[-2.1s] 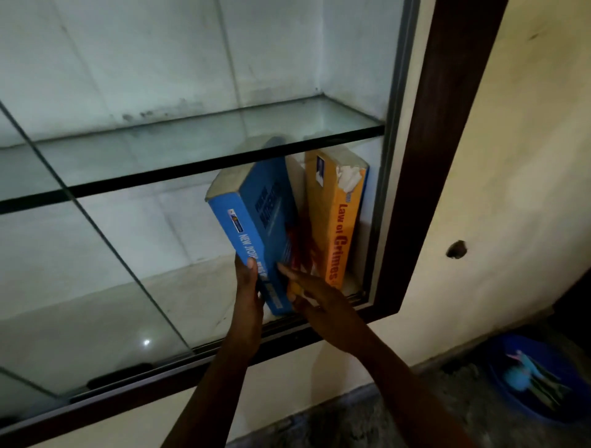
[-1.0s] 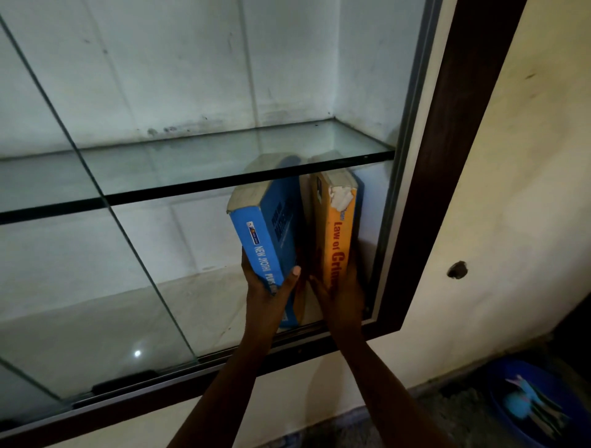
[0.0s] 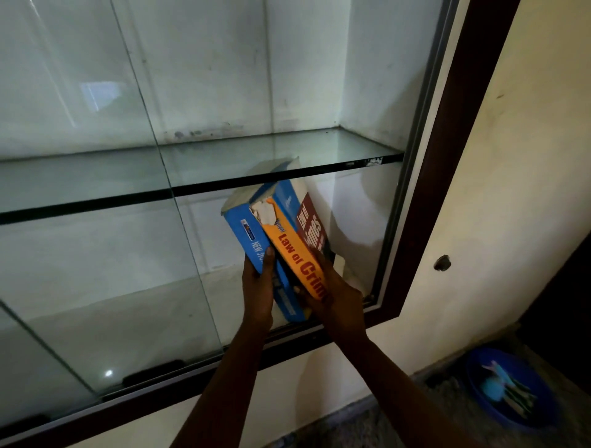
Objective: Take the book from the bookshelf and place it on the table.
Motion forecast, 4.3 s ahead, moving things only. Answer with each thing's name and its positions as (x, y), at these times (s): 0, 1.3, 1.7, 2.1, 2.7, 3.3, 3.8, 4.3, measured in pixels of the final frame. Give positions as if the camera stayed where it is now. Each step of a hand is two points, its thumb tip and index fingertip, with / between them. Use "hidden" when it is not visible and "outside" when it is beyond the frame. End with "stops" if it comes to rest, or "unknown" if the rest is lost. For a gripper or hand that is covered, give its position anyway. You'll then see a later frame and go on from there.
thick blue book: (259, 249) (259, 331) (292, 345) (355, 390) hidden hidden hidden hidden
orange Law of Crimes book: (300, 242) (294, 294) (314, 303) (373, 338) hidden hidden hidden hidden
left hand: (268, 250)/(270, 244) (277, 292)/(250, 308) (277, 299)/(260, 302) (343, 343)/(307, 324) outside unknown
right hand: (298, 288)/(316, 248) (308, 322)/(291, 291) (360, 309)/(333, 328) (401, 345)/(369, 352) outside unknown

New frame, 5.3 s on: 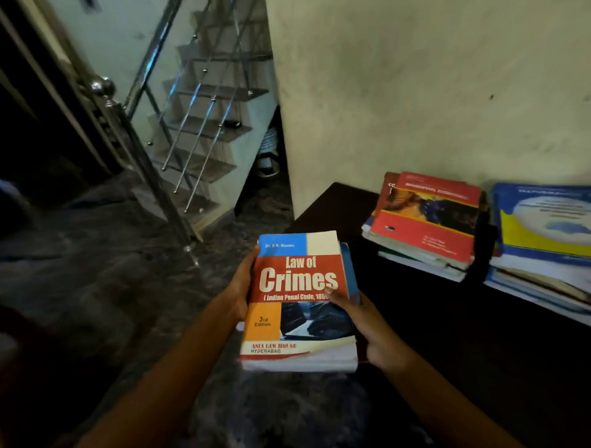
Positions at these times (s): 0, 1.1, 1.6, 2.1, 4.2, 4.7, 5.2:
thick blue book: (349, 282) (307, 237) (322, 234) (315, 266) hidden hidden hidden
orange Law of Crimes book: (298, 297) (273, 240) (284, 233) (281, 245) hidden hidden hidden
right hand: (322, 293)/(329, 287) (305, 259)/(332, 260) (312, 241)/(342, 254) (340, 345)/(342, 344) unknown

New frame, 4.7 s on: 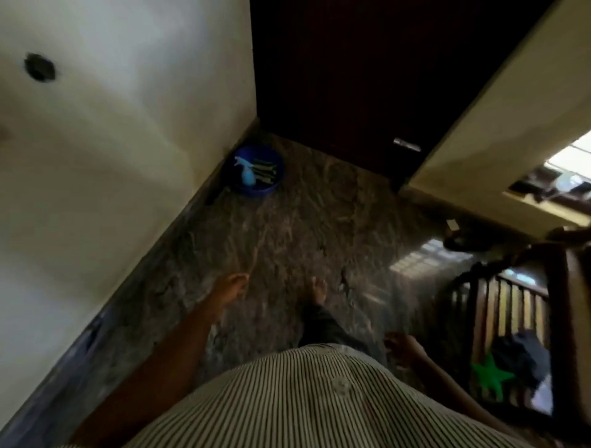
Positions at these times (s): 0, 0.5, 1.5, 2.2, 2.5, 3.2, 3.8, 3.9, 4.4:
green and white striped cloth: (264, 172) (264, 172) (262, 174) (272, 176) (273, 198) (264, 206) (265, 184) (269, 183) (286, 172)
blue spray bottle with pink nozzle: (248, 174) (248, 174) (248, 174) (248, 174) (248, 174) (248, 173) (258, 139) (261, 124) (286, 96)

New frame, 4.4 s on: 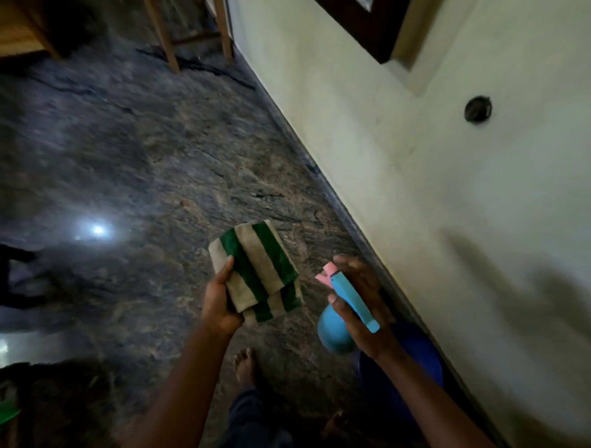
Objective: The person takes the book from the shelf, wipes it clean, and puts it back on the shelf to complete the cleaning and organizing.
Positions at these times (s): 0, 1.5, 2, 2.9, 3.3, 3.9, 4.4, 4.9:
green and white striped cloth: (257, 270) (170, 112) (176, 113) (176, 119) (175, 115) (196, 132) (214, 208) (230, 243)
blue spray bottle with pink nozzle: (342, 319) (231, 134) (233, 127) (231, 140) (236, 139) (235, 151) (256, 215) (261, 240)
left hand: (239, 252)/(252, 254) (136, 102)/(165, 97) (148, 103)/(172, 99) (148, 110)/(172, 106) (149, 109)/(172, 100) (170, 122)/(190, 118) (200, 202)/(212, 197) (220, 230)/(230, 235)
right hand: (328, 288)/(328, 262) (197, 111)/(207, 131) (199, 99)/(215, 129) (188, 111)/(208, 142) (198, 106)/(214, 136) (205, 125)/(221, 151) (247, 209)/(258, 204) (257, 238)/(266, 233)

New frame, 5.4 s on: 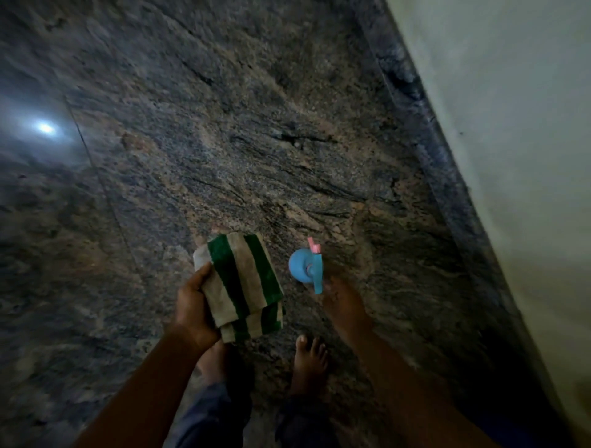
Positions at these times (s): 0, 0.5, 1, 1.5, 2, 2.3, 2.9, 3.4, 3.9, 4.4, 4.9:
green and white striped cloth: (240, 285) hidden hidden hidden hidden hidden (242, 52) stops

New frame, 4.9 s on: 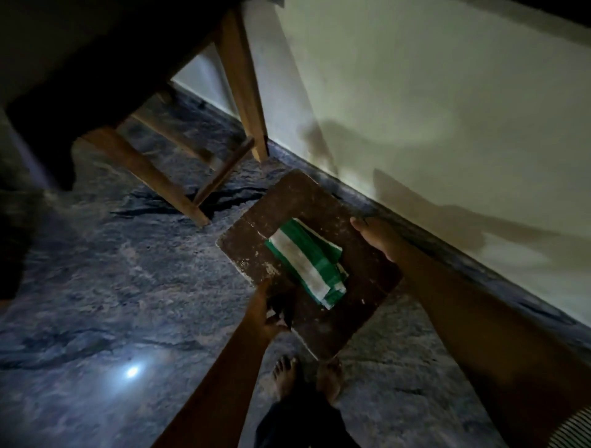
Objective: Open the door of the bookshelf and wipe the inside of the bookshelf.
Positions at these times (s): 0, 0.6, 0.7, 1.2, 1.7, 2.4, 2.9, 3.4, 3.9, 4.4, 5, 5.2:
small brown wooden stool: (309, 263) (314, 233) (315, 232) (323, 230) (329, 228) (313, 257) (310, 272) (310, 272) hidden hidden hidden hidden
left hand: (273, 278)/(281, 289) (285, 258)/(293, 267) (280, 257)/(288, 265) (287, 261)/(293, 263) (278, 273)/(280, 278) (275, 277)/(281, 279) (293, 289)/(300, 291) outside outside unknown
right hand: (354, 216)/(353, 228) (346, 204)/(353, 203) (355, 212)/(368, 202) (366, 250)/(375, 256) (386, 297)/(387, 298) (349, 311)/(359, 315) (398, 318)/(389, 311) outside outside unknown

